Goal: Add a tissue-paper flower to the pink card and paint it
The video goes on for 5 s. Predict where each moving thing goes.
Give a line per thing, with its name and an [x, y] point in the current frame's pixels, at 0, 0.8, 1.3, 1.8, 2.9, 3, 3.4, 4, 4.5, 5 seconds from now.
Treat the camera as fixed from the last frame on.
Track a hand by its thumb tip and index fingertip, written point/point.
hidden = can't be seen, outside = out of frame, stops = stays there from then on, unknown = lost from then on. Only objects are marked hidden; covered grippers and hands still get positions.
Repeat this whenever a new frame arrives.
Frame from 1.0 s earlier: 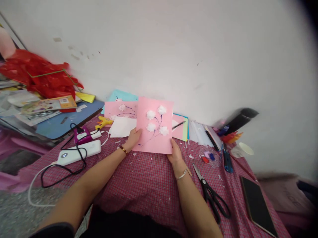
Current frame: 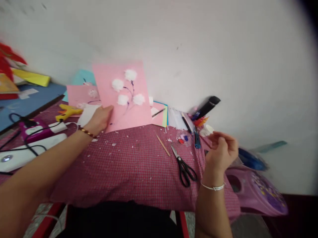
pink card with white tissue flowers: [123, 96] [140, 123] [137, 120] hidden [143, 130] [143, 130] [143, 130] [143, 130] [147, 127] [146, 126]
black marker with blue tip: [187, 124] [187, 124] [187, 124] [186, 122] [156, 171] [168, 170] [175, 167] [179, 159] [173, 156] [197, 149]
small black marker cap: hidden hidden hidden hidden [135, 176] [122, 169] [105, 136] [123, 120] [131, 121] [126, 124]
left hand: [114, 108]/[115, 107] [130, 126]/[128, 123] [129, 126]/[127, 123] unknown
right hand: [218, 138]/[216, 136] [201, 144]/[198, 143] [206, 142]/[203, 142] [186, 126]/[188, 125] [165, 167]/[163, 175] [171, 164]/[171, 171] [176, 162]/[174, 163] [174, 159]/[175, 158] [174, 154]/[170, 155] [200, 148]/[201, 153]

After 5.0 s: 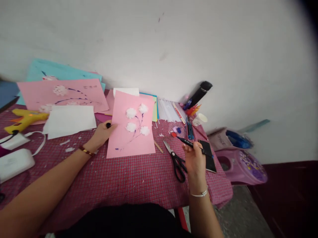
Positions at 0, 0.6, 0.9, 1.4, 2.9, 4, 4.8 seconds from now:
pink card with white tissue flowers: [132, 125] [127, 126] [127, 126] [127, 126] [127, 126] [123, 127] [83, 101]
black marker with blue tip: [190, 144] [156, 145] [151, 146] [147, 149] [179, 111] [183, 113] [183, 113]
small black marker cap: [108, 125] [131, 142] [133, 145] [130, 151] hidden hidden hidden
left hand: [118, 126]/[116, 128] [128, 139]/[130, 141] [131, 144]/[132, 145] [131, 137]/[140, 141] [113, 129]/[114, 126] [117, 124]/[120, 123] [64, 98]/[79, 99]
right hand: [194, 142]/[194, 147] [152, 144]/[152, 142] [146, 145]/[146, 144] [144, 150]/[144, 151] [183, 112]/[179, 107] [156, 147]/[156, 137] [148, 151]/[144, 144]

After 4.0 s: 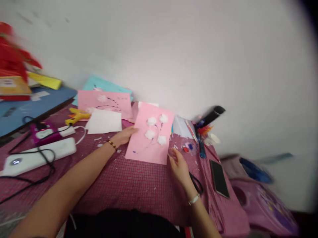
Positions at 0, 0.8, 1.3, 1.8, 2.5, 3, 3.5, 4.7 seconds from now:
pink card with white tissue flowers: [151, 133] [128, 109] [133, 107] [138, 104] [156, 133] [150, 123] [149, 129] [152, 129]
black-handled scissors: [194, 181] [194, 181] [194, 181] [194, 181] [187, 170] [194, 176] [197, 181] [197, 181]
left hand: [140, 131]/[142, 130] [110, 105]/[117, 107] unknown
right hand: [170, 157]/[170, 148] [162, 160]/[159, 152] [165, 136]/[161, 135] [174, 160]/[173, 159] [185, 172]/[185, 167] [190, 170]/[189, 165] [166, 158]/[164, 159] [170, 155]/[171, 162]

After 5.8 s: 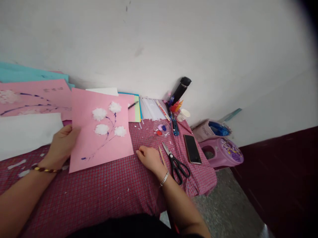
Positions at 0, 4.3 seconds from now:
pink card with white tissue flowers: [101, 128] [96, 120]
left hand: [86, 131]/[85, 130] [76, 124]/[77, 124]

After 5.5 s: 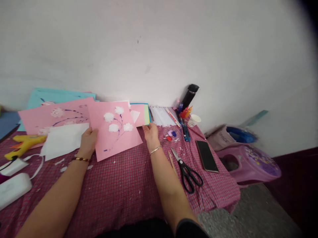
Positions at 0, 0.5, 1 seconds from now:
stack of colored paper sheets: [140, 114] [140, 111] [136, 107]
right hand: [148, 120]/[148, 119] [138, 118]/[142, 113] [124, 120]/[134, 108]

